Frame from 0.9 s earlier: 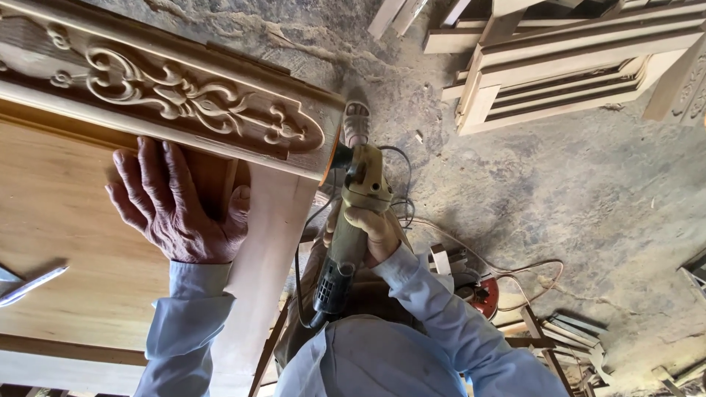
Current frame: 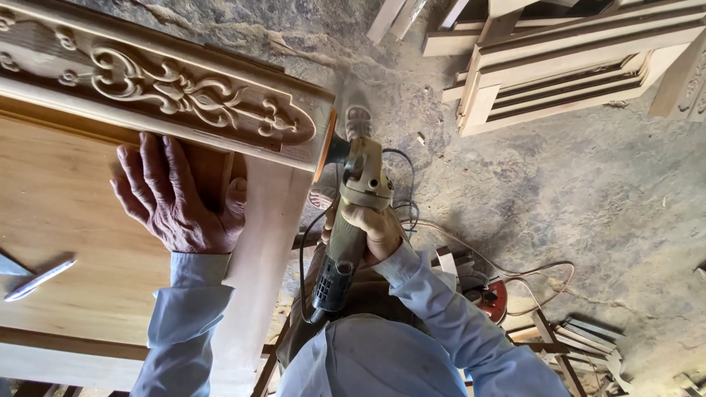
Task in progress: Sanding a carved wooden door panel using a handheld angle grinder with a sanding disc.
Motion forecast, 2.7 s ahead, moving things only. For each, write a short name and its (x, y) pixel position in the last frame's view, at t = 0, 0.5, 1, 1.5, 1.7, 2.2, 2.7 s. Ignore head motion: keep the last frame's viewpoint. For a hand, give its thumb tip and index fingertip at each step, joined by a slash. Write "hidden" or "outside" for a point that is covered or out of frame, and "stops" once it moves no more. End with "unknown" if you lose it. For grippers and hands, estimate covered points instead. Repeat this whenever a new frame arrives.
angle grinder with sanding disc: (350, 223) (350, 225) (349, 211) (349, 205) (354, 195) (354, 198) (355, 203)
right hand: (358, 200)/(355, 182) (347, 217)/(329, 214) (342, 196)/(330, 200) (344, 188)/(334, 191) (347, 181)/(337, 182) (347, 185)/(340, 181) (348, 194)/(335, 190)

